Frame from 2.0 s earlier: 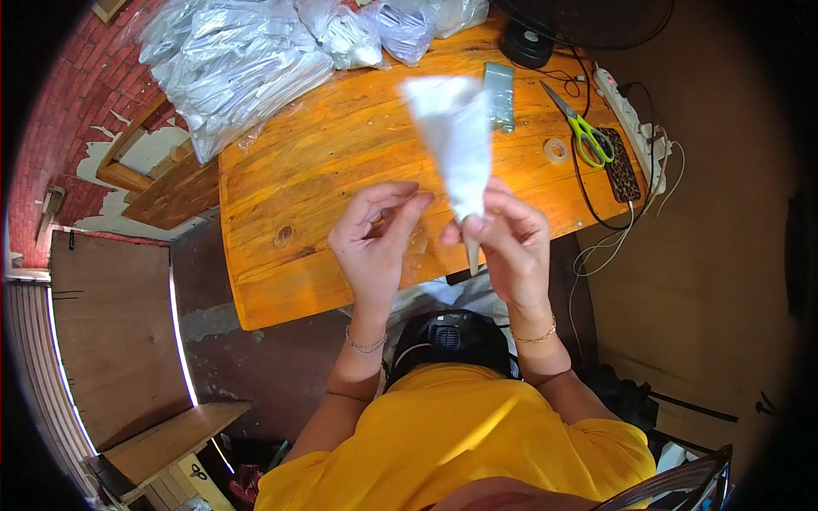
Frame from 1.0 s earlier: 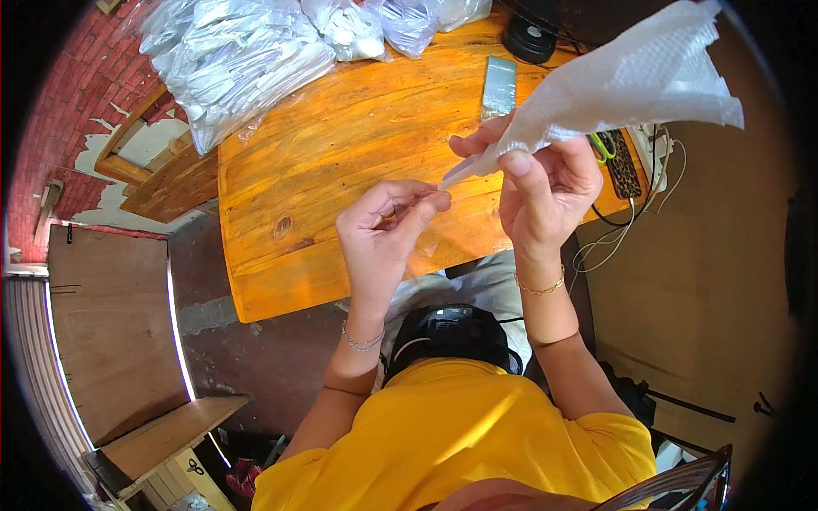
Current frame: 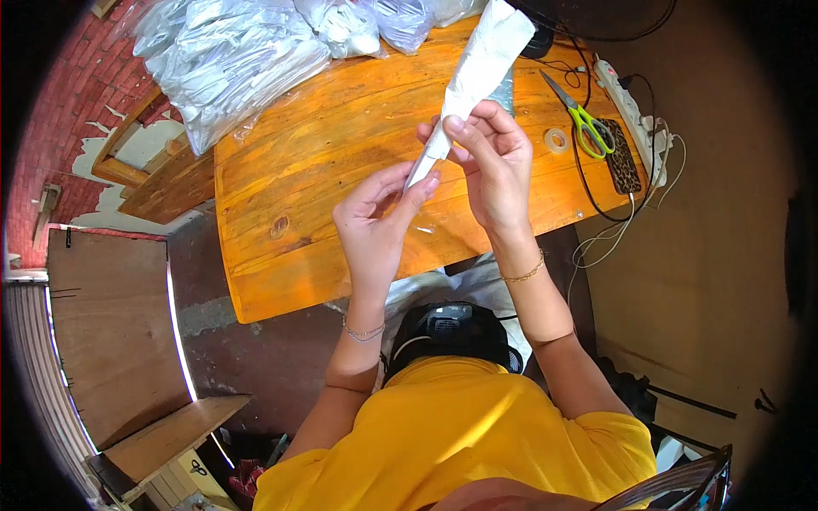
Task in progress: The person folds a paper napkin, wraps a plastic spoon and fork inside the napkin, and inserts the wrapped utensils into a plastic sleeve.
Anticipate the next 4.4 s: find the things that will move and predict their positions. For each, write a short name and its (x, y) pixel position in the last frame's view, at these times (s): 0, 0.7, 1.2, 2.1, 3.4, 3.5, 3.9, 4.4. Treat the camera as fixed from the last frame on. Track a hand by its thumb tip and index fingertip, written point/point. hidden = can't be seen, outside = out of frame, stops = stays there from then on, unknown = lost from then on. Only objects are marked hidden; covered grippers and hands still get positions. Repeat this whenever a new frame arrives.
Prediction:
white napkin-wrapped plastic utensils: (465, 97) (453, 93) (468, 80) (483, 82) (424, 82) (411, 76) (379, 72) (404, 73)
clear plastic sleeve: (417, 220) (412, 206) (439, 182) (430, 171) (378, 201) (375, 202) (360, 186) (398, 173)
left hand: (429, 184)/(420, 163) (415, 171)/(401, 145) (429, 159)/(421, 136) (418, 140)/(420, 127) (364, 166)/(374, 158) (367, 170)/(369, 156) (365, 160)/(359, 141) (393, 143)/(401, 136)
right hand: (451, 125)/(457, 112) (433, 134)/(446, 120) (448, 123)/(460, 108) (448, 124)/(458, 86) (400, 125)/(411, 103) (390, 126)/(402, 106) (351, 132)/(364, 109) (414, 53)/(428, 13)

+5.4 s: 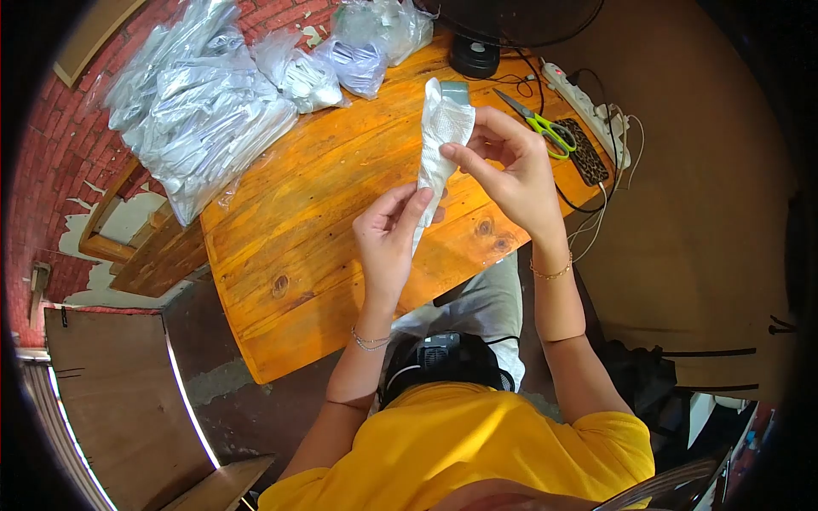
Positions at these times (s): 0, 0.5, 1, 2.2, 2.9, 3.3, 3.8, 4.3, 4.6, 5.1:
white napkin-wrapped plastic utensils: (436, 156) (433, 165) (426, 172) (417, 182) (417, 178) (418, 180) (421, 196) (406, 197) (384, 176) (393, 203)
clear plastic sleeve: (426, 227) (426, 225) (422, 215) (415, 215) (417, 214) (418, 215) (420, 212) (404, 184) (384, 151) (393, 203)
left hand: (423, 191)/(429, 184) (438, 207)/(426, 177) (435, 195)/(421, 165) (428, 190)/(422, 165) (435, 192)/(438, 178) (438, 193)/(441, 181) (440, 193)/(441, 183) (449, 229)/(442, 200) (416, 207)/(427, 207) (416, 223)/(427, 218)
right hand: (450, 150)/(451, 125) (444, 158)/(448, 138) (448, 162)/(450, 150) (457, 171)/(459, 154) (446, 179)/(451, 166) (444, 179)/(451, 167) (440, 172)/(443, 159) (407, 120)/(417, 97) (382, 55)/(398, 33) (380, 143)/(366, 130)

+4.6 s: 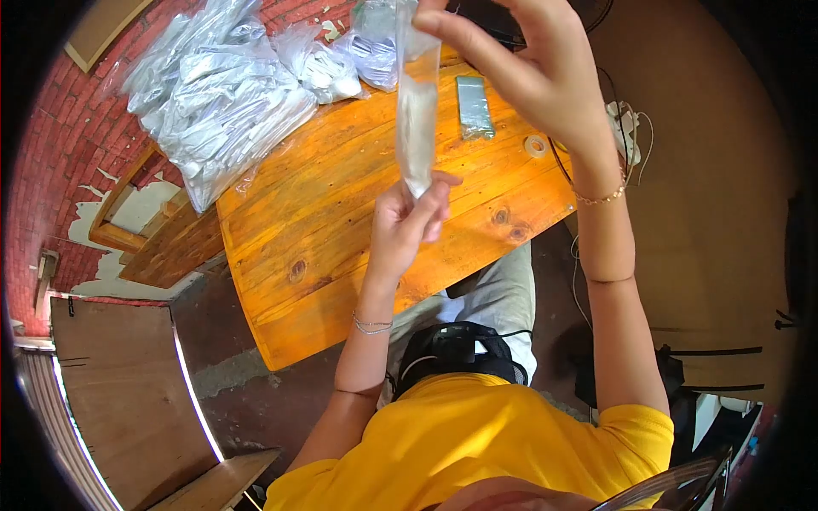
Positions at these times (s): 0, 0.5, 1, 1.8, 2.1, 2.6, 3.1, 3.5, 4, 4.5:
white napkin-wrapped plastic utensils: (417, 151) (418, 184) (418, 191) (393, 206) (395, 212) (386, 210) (397, 208) (406, 194) (398, 204) (397, 222)
clear plastic sleeve: (417, 128) (418, 184) (413, 182) (393, 203) (395, 210) (386, 205) (396, 206) (406, 190) (398, 198) (397, 222)
left hand: (441, 187)/(451, 189) (439, 204)/(448, 202) (411, 171)/(423, 155) (373, 158)/(364, 144) (370, 162)/(359, 155) (370, 165)/(359, 149) (385, 171)/(364, 141) (439, 221)/(439, 199) (392, 173)/(387, 161) (366, 171)/(359, 152)
right hand: (427, 34)/(440, 17) (409, 124)/(393, 113) (397, 111)/(392, 112) (398, 152)/(392, 147) (393, 151)/(388, 150) (397, 163)/(393, 156) (406, 160)/(403, 147) (412, 154)/(414, 149) (420, 161)/(418, 150) (413, 161)/(407, 146)

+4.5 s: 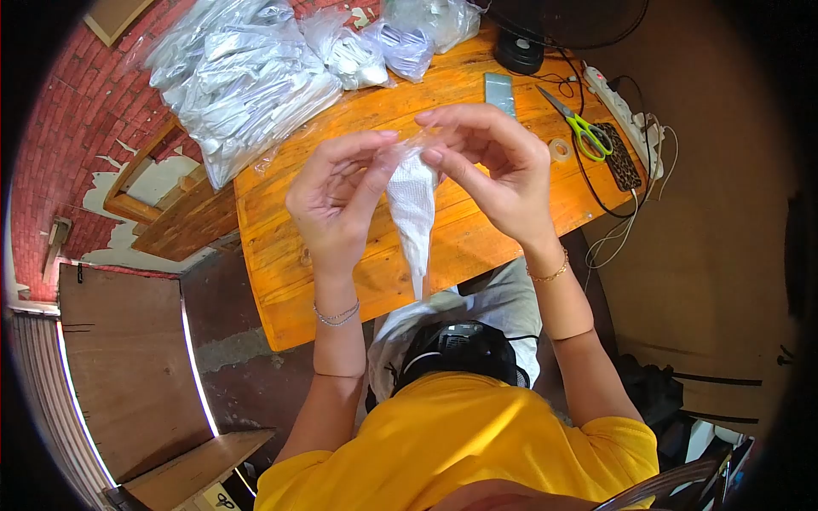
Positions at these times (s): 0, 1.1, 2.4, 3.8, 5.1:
white napkin-wrapped plastic utensils: (413, 213) (437, 194) (468, 215) (476, 233) (472, 235)
clear plastic sleeve: (413, 213) (438, 199) (470, 219) (477, 237) (473, 238)
left hand: (385, 158)/(379, 139) (421, 153)/(421, 126) (457, 189)/(468, 167) (462, 215)/(474, 197) (458, 215)/(468, 198)
right hand: (433, 152)/(429, 136) (464, 143)/(457, 142) (477, 181)/(473, 172) (541, 262)/(544, 269) (533, 259)/(532, 265)

